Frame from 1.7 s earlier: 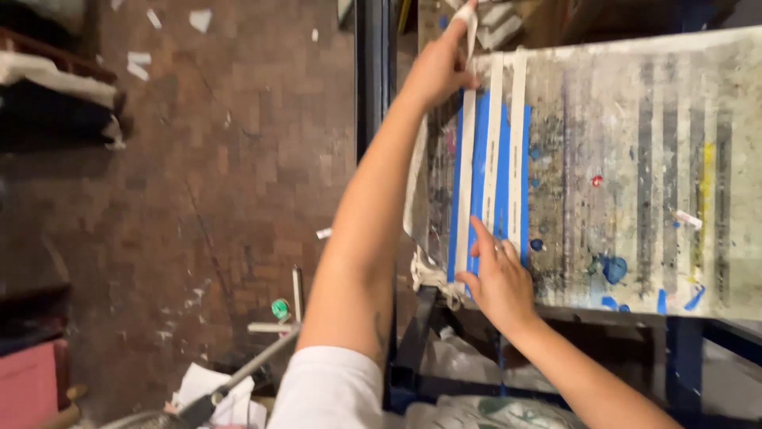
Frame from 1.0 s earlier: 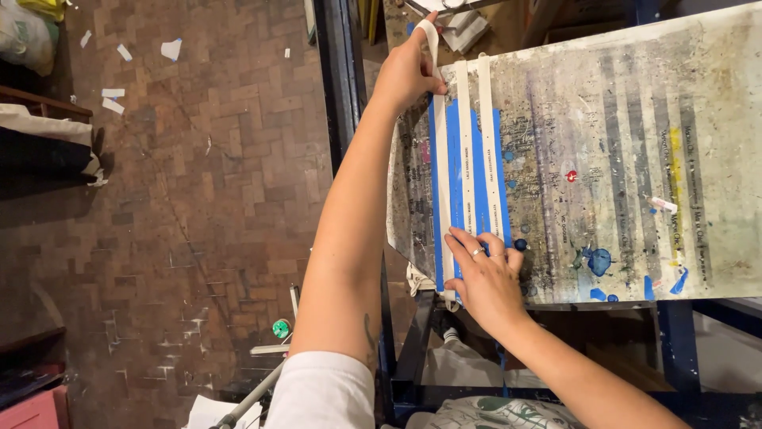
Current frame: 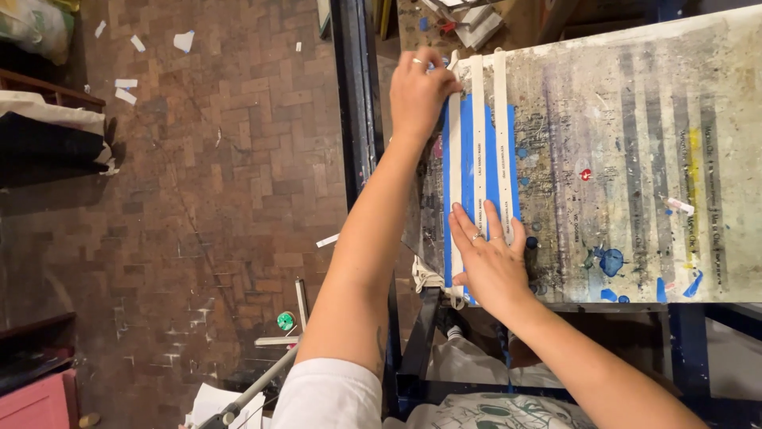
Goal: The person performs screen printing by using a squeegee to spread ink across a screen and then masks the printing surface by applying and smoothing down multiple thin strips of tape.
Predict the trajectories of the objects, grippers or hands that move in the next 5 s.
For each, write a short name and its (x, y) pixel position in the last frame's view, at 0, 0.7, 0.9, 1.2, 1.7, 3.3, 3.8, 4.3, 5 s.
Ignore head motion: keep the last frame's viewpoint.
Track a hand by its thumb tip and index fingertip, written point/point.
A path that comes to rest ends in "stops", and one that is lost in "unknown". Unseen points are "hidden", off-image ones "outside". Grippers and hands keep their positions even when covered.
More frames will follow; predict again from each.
cream fabric tape strip: (480, 170) (480, 170) (480, 170) (480, 170) (480, 170) (480, 170) (474, 174) (476, 173) (487, 188)
left hand: (464, 84)/(449, 82) (465, 147)/(459, 72) (464, 154)/(459, 69) (462, 156)/(457, 60) (462, 174)/(460, 63) (490, 103)/(466, 25) outside outside (483, 332)/(509, 325)
right hand: (459, 280)/(452, 216) (460, 276)/(451, 211) (459, 278)/(453, 207) (457, 283)/(453, 202) (453, 292)/(454, 185) (462, 265)/(463, 249) (466, 104)/(479, 115) (465, 122)/(479, 110) (499, 298)/(503, 291)

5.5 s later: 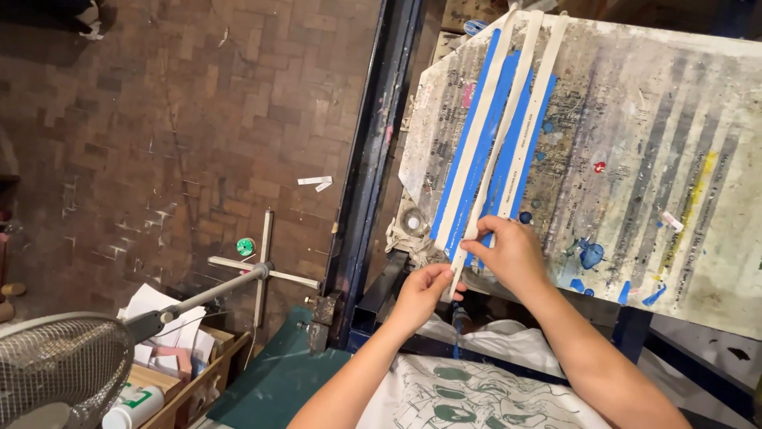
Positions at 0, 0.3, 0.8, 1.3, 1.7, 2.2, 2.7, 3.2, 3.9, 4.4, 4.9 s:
cream fabric tape strip: (498, 143) (497, 144) (498, 144) (498, 144) (502, 140) (514, 138) (503, 129) (502, 130) (502, 132) (499, 140) (498, 146)
left hand: (449, 271)/(459, 267) (449, 267)/(459, 266) (453, 267)/(459, 270) (454, 267)/(459, 272) (483, 231)/(476, 220) (561, 46)/outside (531, 34)/outside (531, 34)/outside (536, 36)/outside (543, 47)/(532, 38) (508, 137)/(507, 70)
right hand: (462, 249)/(476, 237) (463, 250)/(475, 238) (464, 250)/(475, 239) (465, 251)/(474, 241) (468, 247)/(481, 237) (465, 247)/(482, 238) (462, 247)/(475, 213) (465, 246)/(465, 241) (471, 250)/(482, 186) (486, 247)/(486, 174) (464, 242)/(485, 174)

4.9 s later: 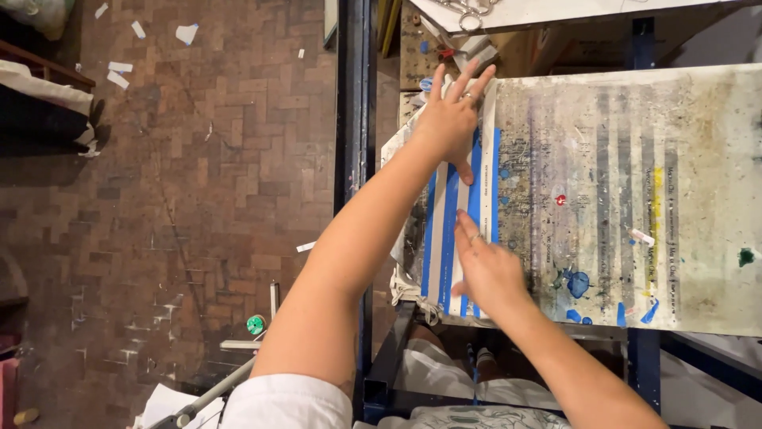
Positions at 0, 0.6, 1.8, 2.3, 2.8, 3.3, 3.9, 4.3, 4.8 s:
left hand: (470, 187)/(456, 128) (468, 195)/(465, 117) (457, 81)/(454, 76) (459, 80)/(453, 77) (452, 84)/(449, 81) (452, 105)/(446, 82) (446, 124)/(434, 97) (415, 298)/(423, 284) (450, 310)/(436, 289)
right hand: (454, 292)/(458, 224) (454, 333)/(447, 278) (388, 206)/(432, 152) (390, 196)/(436, 139) (394, 199)/(436, 135) (387, 199)/(434, 135) (416, 327)/(431, 254) (439, 366)/(432, 296) (476, 294)/(466, 265)

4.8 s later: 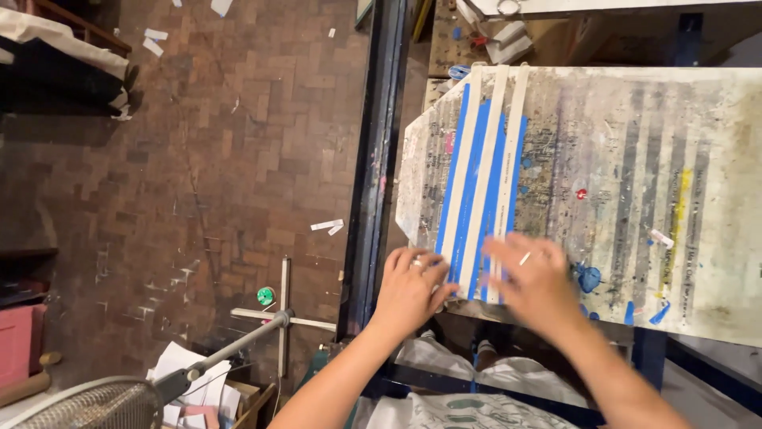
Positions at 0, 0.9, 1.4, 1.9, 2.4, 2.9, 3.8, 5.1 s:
cream fabric tape strip: (507, 179) (511, 164) (658, 206) (528, 195) (544, 195) (544, 193) (532, 182) (531, 174)
left hand: (458, 283)/(447, 263) (481, 215)/(478, 193) (547, 331)/(573, 326) (486, 307)/(498, 302) (489, 309)/(500, 309) (488, 310)/(500, 312) (534, 209)/(539, 206) (514, 231)/(522, 237)
right hand: (485, 271)/(478, 242) (576, 62)/(591, 52) (654, 215)/(674, 175) (499, 288)/(507, 234) (500, 287)/(517, 224) (500, 285)/(518, 222) (497, 281)/(558, 224) (498, 285)/(529, 222)

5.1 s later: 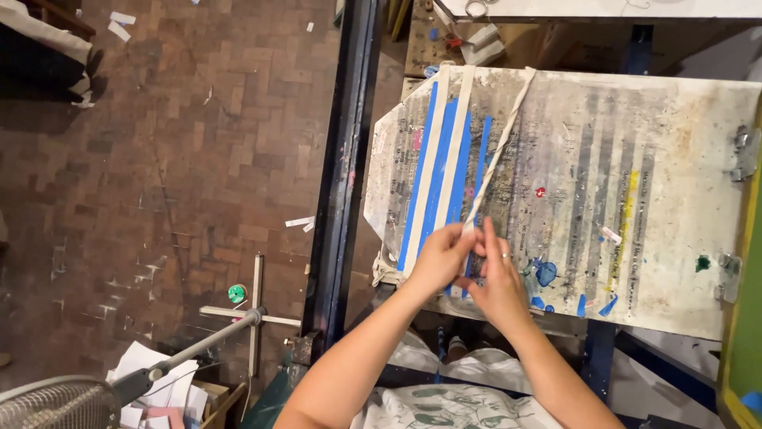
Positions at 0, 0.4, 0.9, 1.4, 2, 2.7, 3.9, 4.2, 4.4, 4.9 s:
cream fabric tape strip: (489, 176) (465, 179) (477, 183) (471, 177) (471, 179) (472, 184) stops
left hand: (473, 231)/(480, 237) (472, 140)/(472, 141) (493, 81)/(486, 95) (493, 37)/(507, 41) (497, 80)/(501, 17) (501, 81)/(492, 75) (470, 180)/(490, 93) (469, 184)/(486, 98) (473, 181)/(488, 97) (490, 177)/(459, 114)
right hand: (456, 284)/(486, 222) (455, 283)/(489, 223) (456, 284)/(491, 223) (456, 284)/(478, 225) (459, 284)/(468, 228) (462, 284)/(463, 227) (453, 303)/(461, 213) (459, 351)/(454, 282) (457, 349)/(460, 285) (465, 288)/(468, 253)

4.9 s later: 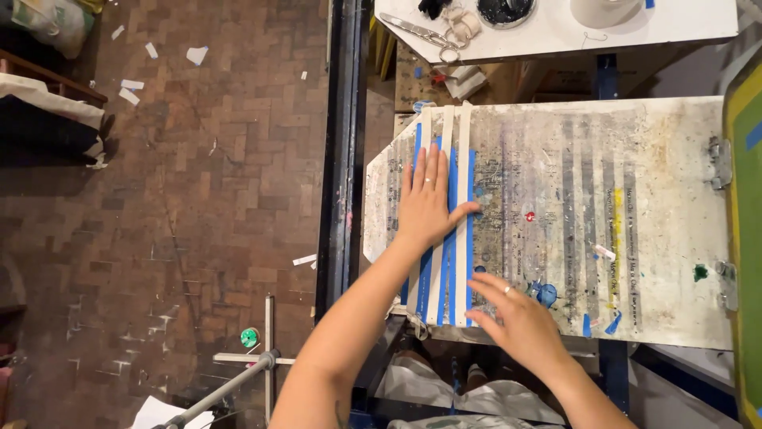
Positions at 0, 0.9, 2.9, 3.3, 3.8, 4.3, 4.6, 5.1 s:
green mesh printing screen frame: (745, 238) (745, 238) hidden (524, 243) (484, 284) (494, 292) (498, 310) (492, 291)
ink-stained metal squeegee: hidden hidden hidden outside outside outside outside (443, 151)
left hand: (479, 205)/(442, 149) (470, 181)/(446, 137) (336, 404)/(307, 354) outside/(242, 418) (313, 420)/(328, 426) (429, 407)/(445, 423) (410, 383)/(427, 391) (416, 178)/(397, 120)
right hand: (467, 316)/(466, 280) (482, 292)/(489, 253) unknown

